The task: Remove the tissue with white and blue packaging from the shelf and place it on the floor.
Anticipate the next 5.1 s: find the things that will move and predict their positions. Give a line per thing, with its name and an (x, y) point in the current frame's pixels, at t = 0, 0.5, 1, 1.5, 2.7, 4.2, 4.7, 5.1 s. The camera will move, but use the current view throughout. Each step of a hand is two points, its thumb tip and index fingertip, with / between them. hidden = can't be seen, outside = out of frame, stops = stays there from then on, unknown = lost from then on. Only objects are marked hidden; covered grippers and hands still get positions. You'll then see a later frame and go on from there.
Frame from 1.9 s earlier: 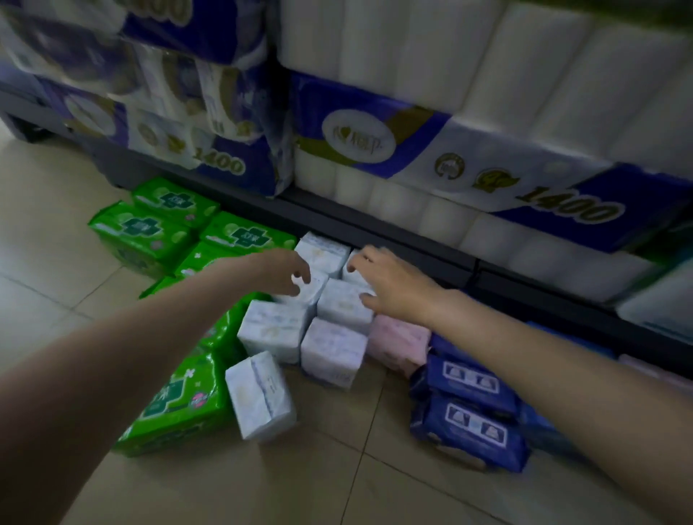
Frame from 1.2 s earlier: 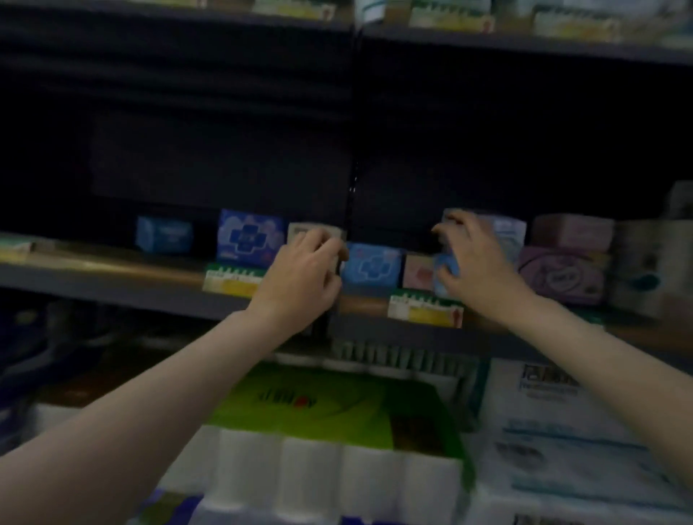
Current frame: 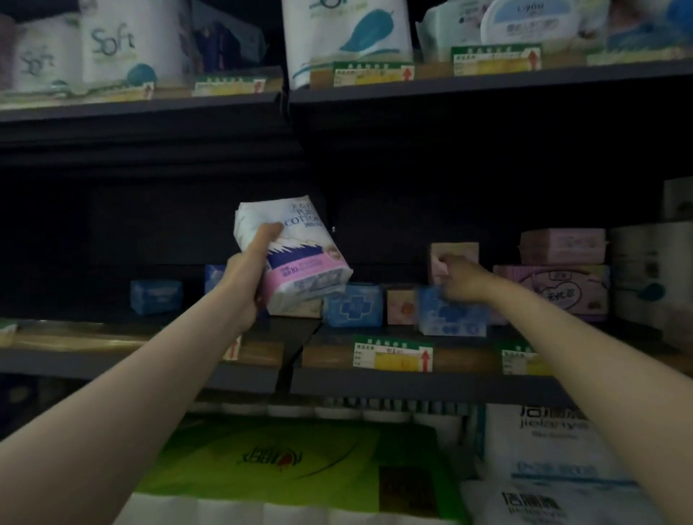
white Pure Cotton pack: (292, 251) (253, 290) outside outside outside outside stops
light blue tissue pack: (453, 314) (340, 232) outside outside outside outside outside outside
left hand: (290, 228)/(289, 247) (233, 272)/(256, 273) outside outside unknown
right hand: (432, 292)/(434, 261) (332, 239)/(385, 194) outside outside outside outside outside outside

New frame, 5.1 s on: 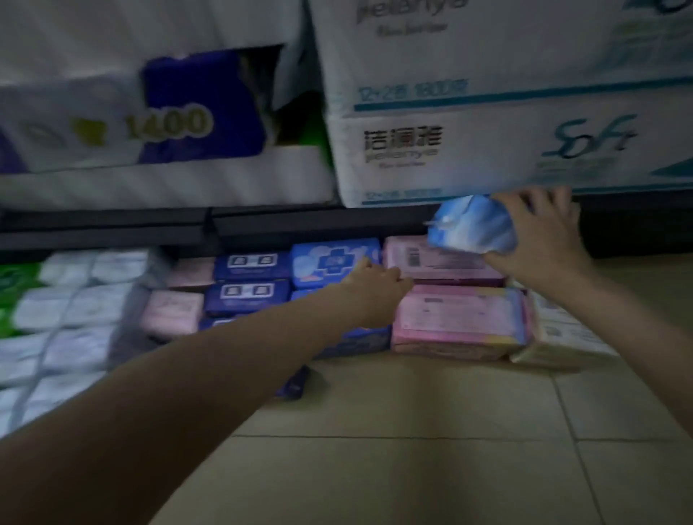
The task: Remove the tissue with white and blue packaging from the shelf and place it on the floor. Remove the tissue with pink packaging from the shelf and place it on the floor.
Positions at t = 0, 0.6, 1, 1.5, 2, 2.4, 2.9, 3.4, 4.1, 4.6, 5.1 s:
light blue tissue pack: (471, 225) (212, 255) (461, 212) (608, 275) (640, 273) stops
pink pack with oval label: hidden hidden hidden hidden hidden outside outside outside outside hidden (376, 94)
left hand: (392, 302)/(407, 273) (169, 333)/(176, 296) (367, 302)/(388, 265) (501, 285)/(524, 261) (481, 162)/(513, 128) outside unknown
right hand: (483, 251)/(498, 199) (239, 277)/(237, 226) (500, 220)/(483, 167) (620, 292)/(617, 250) outside unknown

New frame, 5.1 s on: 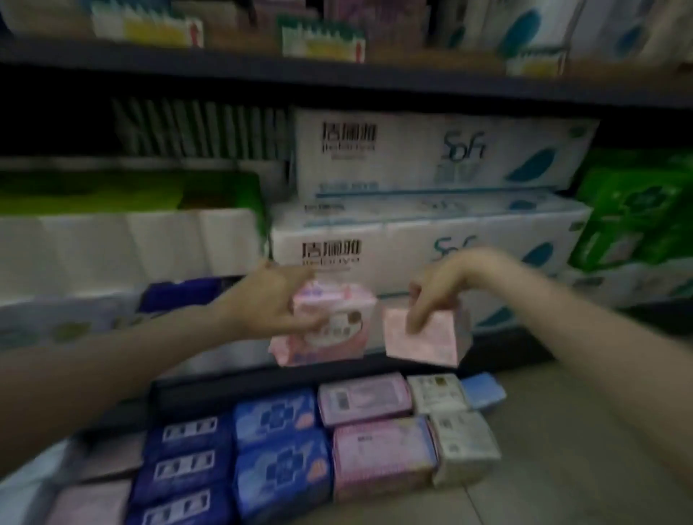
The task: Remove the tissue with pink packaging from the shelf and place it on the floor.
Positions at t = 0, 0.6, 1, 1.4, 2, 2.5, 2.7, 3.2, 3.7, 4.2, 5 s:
pink pack with oval label: (325, 323) (326, 407) (389, 390) (398, 410) (140, 433) outside outside outside outside outside (442, 403)
small peach-pink tissue pack: (426, 336) (407, 429) (474, 370) (458, 368) (303, 402) (230, 447) (224, 446) (96, 490) (135, 477) (135, 477) hidden
soft pink tissue pack: (92, 503) (92, 503) (92, 503) (92, 503) (92, 503) (92, 503) (92, 503) (92, 503) (77, 523) (75, 454) (521, 381)
left hand: (331, 314)/(322, 292) (334, 402)/(308, 386) (396, 389)/(376, 369) (404, 406)/(390, 385) (111, 455)/(101, 430) outside outside outside outside outside/(31, 521) (437, 395)/(427, 371)
right hand: (409, 330)/(422, 321) (395, 431)/(386, 386) (476, 376)/(474, 350) (446, 382)/(453, 340) (293, 412)/(296, 363) (215, 455)/(223, 396) (217, 463)/(223, 407) (98, 500)/(119, 434) outside/(82, 491) (42, 469)/(87, 424) (524, 383)/(521, 359)

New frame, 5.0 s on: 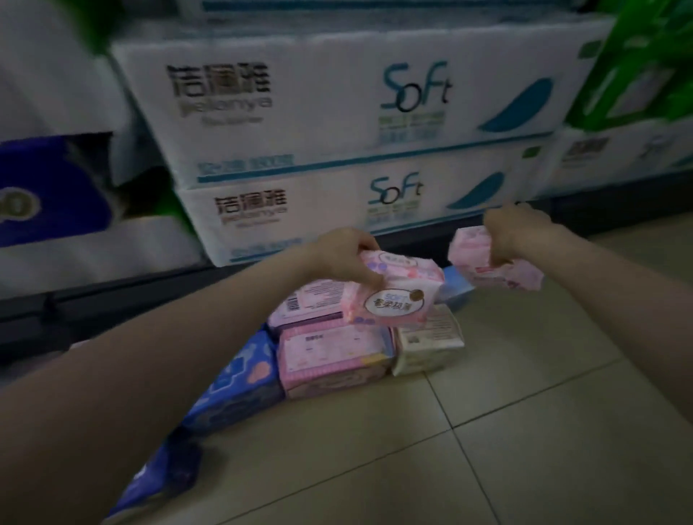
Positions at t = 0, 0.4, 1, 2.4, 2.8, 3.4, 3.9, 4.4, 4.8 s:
pink pack with oval label: (394, 289) (448, 270) (471, 262) (523, 262) (524, 262) (526, 251) (526, 251) hidden hidden
small peach-pink tissue pack: hidden hidden hidden hidden hidden hidden hidden (20, 389) outside
soft pink tissue pack: (493, 260) (496, 263) (505, 266) (499, 262) (508, 274) (503, 279) (475, 287) hidden hidden
left hand: (387, 280)/(380, 256) (441, 268)/(425, 247) (468, 253)/(452, 238) (492, 279)/(502, 276) (477, 274)/(483, 265) (453, 281)/(463, 266) (191, 339)/(208, 328) outside outside
right hand: (496, 263)/(495, 237) (516, 265)/(509, 243) (480, 224)/(471, 227) (539, 266)/(541, 244) (525, 265)/(530, 247) (517, 281)/(508, 265) (322, 284)/(303, 272) (96, 387)/(92, 340) outside

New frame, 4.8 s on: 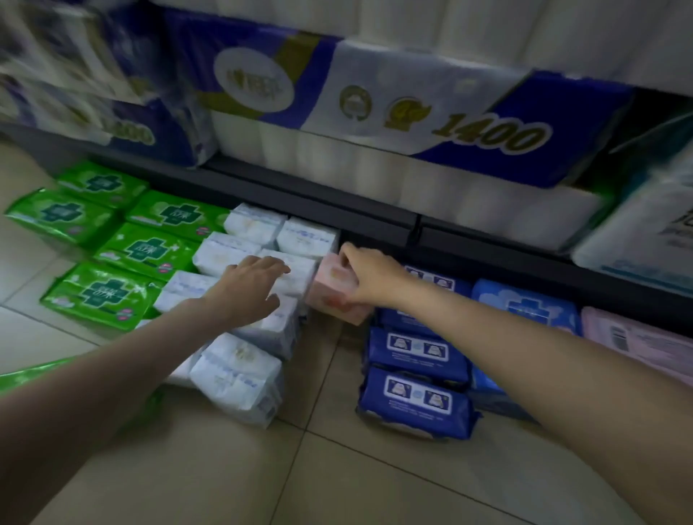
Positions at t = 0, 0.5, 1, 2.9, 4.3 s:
small peach-pink tissue pack: (339, 289) (342, 305) hidden hidden (343, 298)
small peach-pink tissue pack: hidden hidden hidden outside (320, 380)
left hand: (278, 291)/(290, 260) (285, 282)/(298, 253) outside outside (338, 398)/(355, 339)
right hand: (336, 298)/(343, 261) (362, 290)/(358, 278) outside unknown

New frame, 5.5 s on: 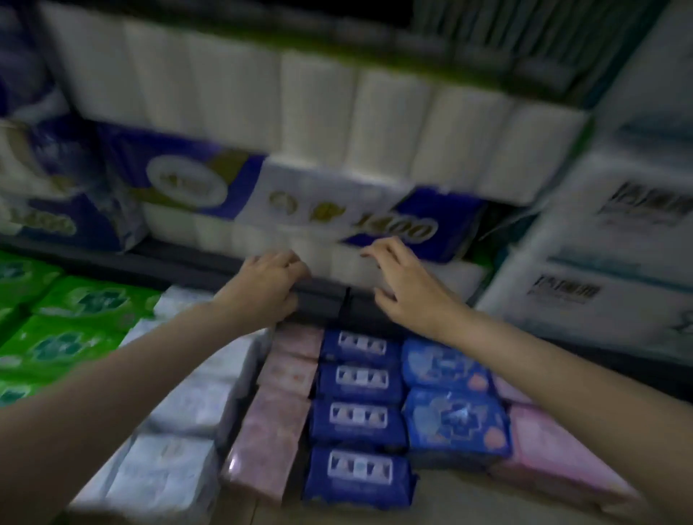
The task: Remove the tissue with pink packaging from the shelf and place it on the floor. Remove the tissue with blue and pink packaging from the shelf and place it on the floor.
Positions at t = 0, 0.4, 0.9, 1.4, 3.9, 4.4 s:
small peach-pink tissue pack: outside outside outside outside (305, 383) (272, 496)
left hand: (299, 294)/(308, 272) outside outside outside unknown
right hand: (374, 286)/(361, 252) outside outside outside (297, 371)/(296, 380) (237, 515)/(238, 448)

